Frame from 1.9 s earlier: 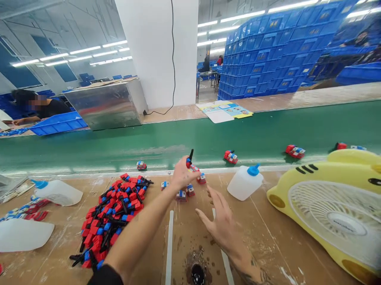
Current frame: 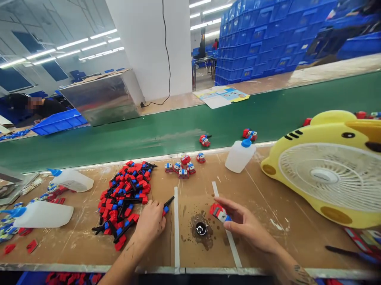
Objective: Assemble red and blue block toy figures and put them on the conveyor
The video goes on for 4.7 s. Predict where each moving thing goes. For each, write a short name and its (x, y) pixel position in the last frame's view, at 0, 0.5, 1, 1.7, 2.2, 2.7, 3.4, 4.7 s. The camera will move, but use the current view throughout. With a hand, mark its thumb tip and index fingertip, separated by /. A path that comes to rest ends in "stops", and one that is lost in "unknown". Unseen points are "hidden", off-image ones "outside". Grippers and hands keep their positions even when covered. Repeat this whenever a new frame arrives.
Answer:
red and white toy robot torso: (219, 212) (241, 218) (221, 214) (194, 137) (194, 140) (229, 135) stops
red and blue toy arm with black gun: (166, 208) (204, 240) (199, 214) (189, 131) (193, 135) (226, 132) stops
red and white toy robot torso: (201, 158) (201, 158) (201, 158) (201, 158) (206, 159) (220, 198) (220, 220) (234, 217)
red and blue toy arm with black gun: hidden hidden hidden hidden hidden (142, 180) (164, 209) (205, 237)
left hand: (159, 216)/(164, 211) (196, 242)/(203, 246) (193, 225)/(194, 210) (193, 146)/(186, 138) (192, 144)/(190, 141) (145, 193)/(146, 186) (165, 226)/(175, 218) (198, 243)/(202, 245)
right hand: (224, 223)/(215, 198) (235, 227)/(230, 209) (215, 230)/(215, 208) (200, 160)/(203, 149) (205, 164)/(204, 158) (227, 196)/(217, 190) (228, 234)/(217, 209) (235, 227)/(229, 208)

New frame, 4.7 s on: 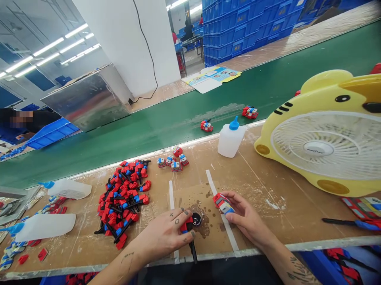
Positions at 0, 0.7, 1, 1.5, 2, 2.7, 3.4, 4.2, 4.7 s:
red and white toy robot torso: (223, 204) (197, 211) (185, 189) (168, 136) (202, 123) stops
red and blue toy arm with black gun: (188, 231) (181, 206) (172, 183) (167, 125) (199, 119) stops
red and white toy robot torso: (183, 160) (183, 160) (183, 160) (183, 159) (197, 164) (206, 202) (212, 204) (211, 211) (192, 199)
red and blue toy arm with black gun: hidden hidden hidden hidden hidden (158, 205) (160, 203) (182, 214) (176, 193)
left hand: (189, 234)/(195, 235) (187, 217)/(190, 202) (189, 199)/(182, 181) (180, 133)/(176, 128) (158, 157)/(156, 152) (158, 229)/(165, 230) (160, 209)/(166, 201) (184, 220)/(189, 211) (182, 202)/(183, 187)
right hand: (226, 213)/(221, 195) (203, 222)/(195, 203) (194, 199)/(185, 185) (186, 164)/(180, 153) (195, 169)/(194, 156) (204, 210)/(204, 192) (219, 206)/(212, 199) (211, 224)/(210, 199) (194, 208)/(189, 190)

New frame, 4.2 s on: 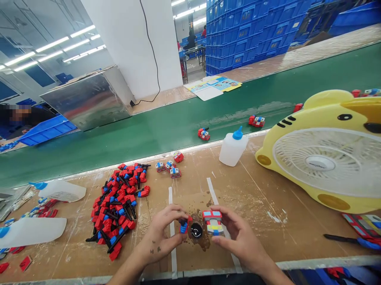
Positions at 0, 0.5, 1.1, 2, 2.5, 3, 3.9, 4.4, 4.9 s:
red and white toy robot torso: (213, 222) (191, 206) (182, 167) (152, 167) (157, 161) (162, 133) (179, 136) (201, 133) (201, 133)
red and blue toy arm with black gun: (185, 225) (177, 200) (170, 160) (157, 152) (165, 151) (156, 126) (177, 132) (199, 130) (199, 130)
red and white toy robot torso: (179, 158) (179, 158) (179, 158) (179, 158) (179, 158) (179, 158) (226, 189) (222, 200) (218, 212)
red and blue toy arm with black gun: hidden hidden hidden hidden hidden hidden hidden (144, 188) (159, 209)
left hand: (184, 231)/(191, 221) (183, 212)/(184, 195) (191, 184)/(175, 164) (145, 181)/(160, 168) (146, 176)/(168, 167) (168, 145)/(161, 135) (179, 141)/(176, 134) (145, 201)/(150, 197) (153, 216)/(160, 209)
right hand: (213, 236)/(211, 208) (196, 219)/(191, 199) (190, 183)/(185, 171) unknown

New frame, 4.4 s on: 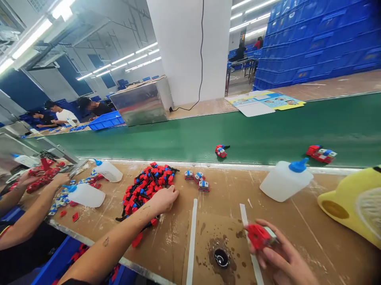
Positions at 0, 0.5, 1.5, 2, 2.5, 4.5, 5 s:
red and white toy robot torso: (261, 234) (253, 248) (256, 264) (230, 252) (215, 188) (259, 150) (259, 150)
red and blue toy arm with black gun: (171, 190) (182, 216) (217, 262) (214, 241) (208, 175) (257, 146) (257, 146)
red and white toy robot torso: (204, 186) (204, 186) (204, 186) (204, 186) hidden hidden (248, 252)
red and blue toy arm with black gun: hidden hidden hidden hidden hidden (171, 217) (198, 248)
left hand: (169, 203)/(175, 200) (175, 221)/(182, 216) (207, 259)/(214, 268) (213, 255)/(216, 235) (225, 194)/(210, 169) (170, 219)/(173, 214) (189, 242)/(201, 245)

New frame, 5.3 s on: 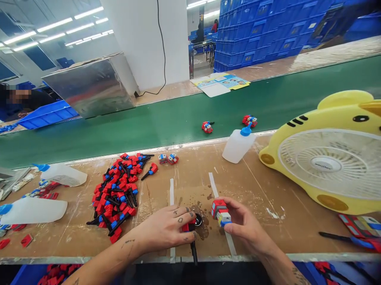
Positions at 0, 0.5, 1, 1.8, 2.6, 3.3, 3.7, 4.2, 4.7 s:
red and white toy robot torso: (221, 212) (217, 211) (204, 201) hidden (201, 131) stops
red and blue toy arm with black gun: (190, 233) (189, 220) (188, 193) (187, 123) (198, 127) stops
red and white toy robot torso: (173, 158) (173, 158) (173, 158) hidden (186, 169) (215, 200) (222, 205) (206, 209) (192, 190)
red and blue toy arm with black gun: (151, 170) (151, 170) (151, 170) hidden (152, 174) (170, 202) (190, 233) (184, 207) (183, 179)
left hand: (189, 234)/(192, 235) (185, 225)/(195, 220) (194, 205)/(193, 191) (196, 130)/(192, 127) (154, 180)/(157, 169) (166, 206)/(175, 199) (190, 235)/(192, 234) (185, 216)/(188, 202) (202, 196)/(184, 173)
right hand: (226, 226)/(216, 201) (222, 222)/(216, 198) (203, 212)/(204, 193) (208, 186)/(207, 179) (181, 174)/(180, 166) (220, 204)/(213, 188) (230, 212)/(220, 193) (205, 222)/(203, 200) (199, 193)/(192, 181)

